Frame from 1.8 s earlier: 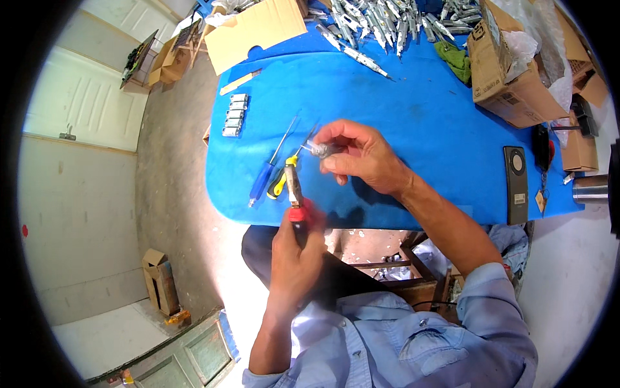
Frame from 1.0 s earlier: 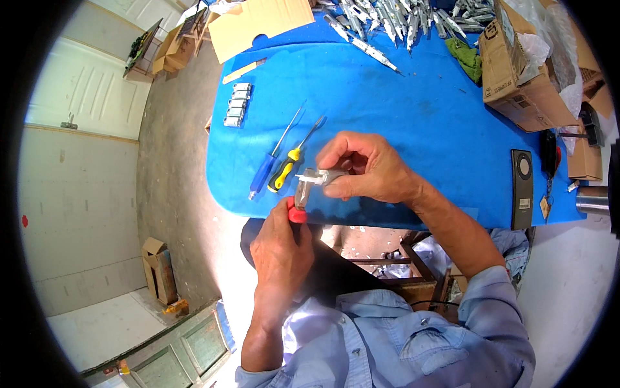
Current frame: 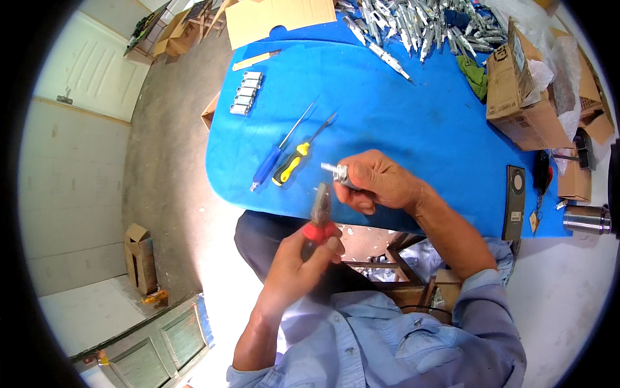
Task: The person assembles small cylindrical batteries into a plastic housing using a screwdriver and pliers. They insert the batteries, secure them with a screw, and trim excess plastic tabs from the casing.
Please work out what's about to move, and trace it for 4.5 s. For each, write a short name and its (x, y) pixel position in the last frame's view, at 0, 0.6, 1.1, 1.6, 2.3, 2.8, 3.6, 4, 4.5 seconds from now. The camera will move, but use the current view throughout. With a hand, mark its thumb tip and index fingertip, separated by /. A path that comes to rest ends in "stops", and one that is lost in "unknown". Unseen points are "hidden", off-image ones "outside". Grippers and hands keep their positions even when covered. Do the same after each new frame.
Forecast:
red-handled pliers: (319, 224) (245, 172) (250, 163) (243, 164) stops
small silver cylindrical component with white plastic tab: (343, 175) (346, 160) (345, 159) (345, 167) (327, 186) (323, 185) (344, 174) (340, 175) (347, 222)
left hand: (335, 239)/(337, 238) (246, 188)/(229, 165) (265, 163)/(257, 142) (318, 165)/(317, 163) (308, 183)/(303, 191) (308, 188)/(304, 198) (317, 181)/(315, 195) (315, 187)/(311, 202) (310, 231)/(317, 245)
right hand: (350, 166)/(346, 200) (351, 144)/(337, 177) (349, 144)/(339, 175) (347, 143)/(339, 186) (333, 182)/(336, 191) (330, 184)/(330, 186) (336, 181)/(337, 182) (333, 184)/(333, 180) (336, 232)/(331, 221)

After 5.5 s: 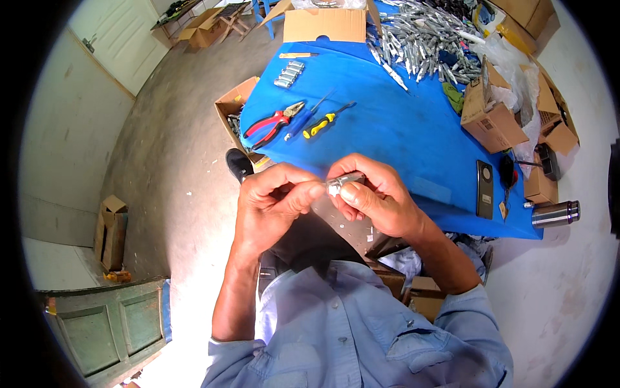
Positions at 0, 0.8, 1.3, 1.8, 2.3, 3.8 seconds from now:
small silver cylindrical component with white plastic tab: (343, 181) (322, 184) (313, 187) (309, 191) (315, 177) (380, 146)
left hand: (321, 189)/(317, 188) (303, 198)/(300, 193) (298, 190)/(299, 190) (287, 182)/(290, 192) (286, 174)/(291, 183) (310, 145)/(306, 132)
right hand: (343, 188)/(331, 184) (322, 184)/(311, 191) (321, 179)/(307, 188) (315, 182)/(306, 193) (311, 189)/(304, 177) (372, 147)/(370, 143)

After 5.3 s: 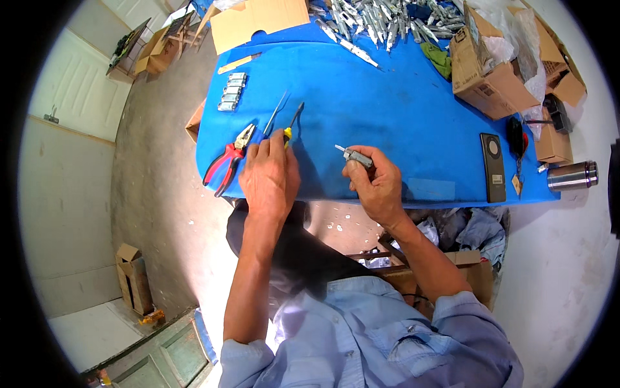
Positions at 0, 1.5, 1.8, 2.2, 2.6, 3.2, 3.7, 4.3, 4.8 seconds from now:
blue-handled screwdriver: (266, 134) (314, 220) (304, 218) (300, 218) (289, 212) (291, 203) (275, 203) stops
small silver cylindrical component with white plastic tab: (357, 158) (362, 159) (357, 165) (353, 168) (349, 170) (342, 176) (342, 180) stops
left hand: (289, 151)/(282, 137) (304, 231)/(302, 225) (297, 228)/(292, 214) (289, 231)/(287, 217) (278, 227)/(282, 207) (274, 224)/(282, 209) (269, 216)/(270, 202) (267, 213)/(267, 202) (271, 211)/(271, 199)
right hand: (351, 162)/(348, 153) (351, 167)/(351, 153) (344, 168)/(348, 157) (340, 171)/(345, 162) (338, 175)/(341, 165) (333, 182)/(335, 168) (335, 187)/(335, 177) stops

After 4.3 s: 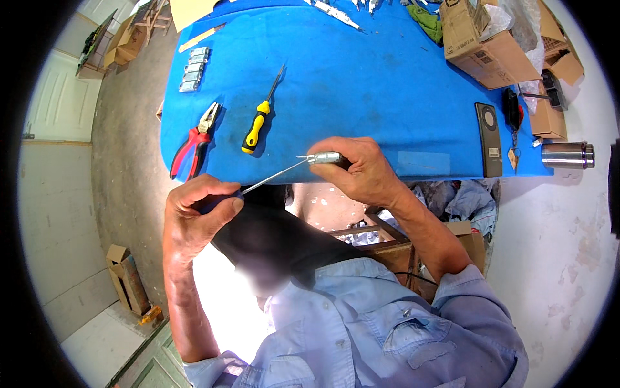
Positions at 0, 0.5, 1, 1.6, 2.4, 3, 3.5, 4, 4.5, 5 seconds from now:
blue-handled screwdriver: (240, 193) (246, 189) (255, 186) (246, 204) (279, 141) (242, 146) (231, 148) (239, 145) (234, 144) (243, 152)
small silver cylindrical component with white plastic tab: (325, 158) (328, 158) (329, 153) (326, 152) (320, 158) (287, 133) (279, 112) (282, 134) (275, 137) (276, 134)
left hand: (240, 205)/(238, 193) (244, 201)/(242, 187) (255, 197)/(250, 182) (242, 216)/(240, 203) (300, 164)/(291, 147) (268, 153)/(260, 148) (254, 142)/(250, 140) (256, 146)/(253, 151) (248, 145)/(241, 164) (257, 150)/(247, 166)
right hand: (317, 167)/(313, 158) (317, 170)/(315, 159) (318, 167)/(315, 154) (315, 166)/(313, 150) (323, 153)/(324, 153) (286, 148)/(282, 125) (275, 127)/(272, 111) (277, 144)/(275, 127) (270, 146)/(270, 131) (273, 144)/(270, 131)

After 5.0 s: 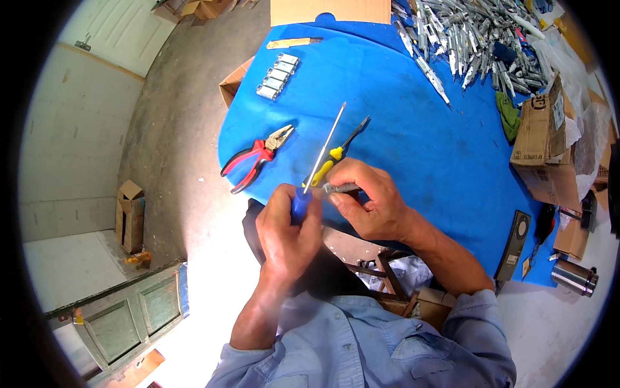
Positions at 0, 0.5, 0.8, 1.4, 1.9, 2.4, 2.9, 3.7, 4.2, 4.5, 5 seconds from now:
blue-handled screwdriver: (304, 191) (292, 200) (284, 224) (281, 227) (264, 222) (266, 245) (261, 288) (248, 309) stops
small silver cylindrical component with white plastic tab: (341, 188) (351, 181) (355, 176) (351, 177) (358, 167) (346, 174) (322, 245) (292, 282) (286, 286) (285, 284) (282, 282)
left hand: (317, 195)/(304, 205) (310, 205)/(302, 196) (282, 238)/(277, 217) (277, 245)/(278, 224) (258, 241)/(261, 218) (263, 259)/(262, 242) (260, 298)/(257, 285) (250, 318)/(244, 307) stops
right hand: (334, 196)/(337, 185) (342, 186)/(345, 173) (345, 177)/(352, 167) (345, 174)/(351, 168) (350, 175)/(352, 164) (340, 182)/(334, 170) (309, 253)/(308, 235) (296, 275)/(287, 276) (290, 275)/(281, 282) (293, 272)/(274, 280) (291, 270)/(275, 282)

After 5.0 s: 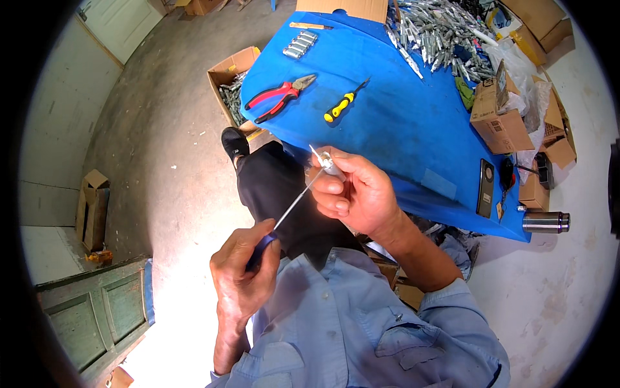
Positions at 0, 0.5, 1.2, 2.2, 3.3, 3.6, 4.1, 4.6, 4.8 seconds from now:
blue-handled screwdriver: (273, 230) (268, 225) (273, 222) (311, 225) (299, 220) (298, 208) (305, 199) (297, 196) (295, 188)
small silver cylindrical component with white plastic tab: (330, 167) (327, 163) (319, 167) (328, 151) (323, 154) (320, 151) (316, 154) (314, 163) (309, 170)
left hand: (271, 244)/(270, 223) (266, 238)/(265, 216) (272, 236)/(270, 212) (315, 231)/(314, 209) (301, 235)/(297, 204) (294, 230)/(293, 199) (302, 233)/(298, 200) (291, 225)/(290, 193) (288, 219)/(290, 186)
right hand: (340, 153)/(324, 166) (341, 143)/(316, 169) (334, 147)/(307, 166) (329, 156)/(317, 157) (322, 166)/(320, 153) (326, 157)/(315, 159) (323, 156)/(308, 168) (324, 153)/(306, 175) (318, 162)/(301, 183)

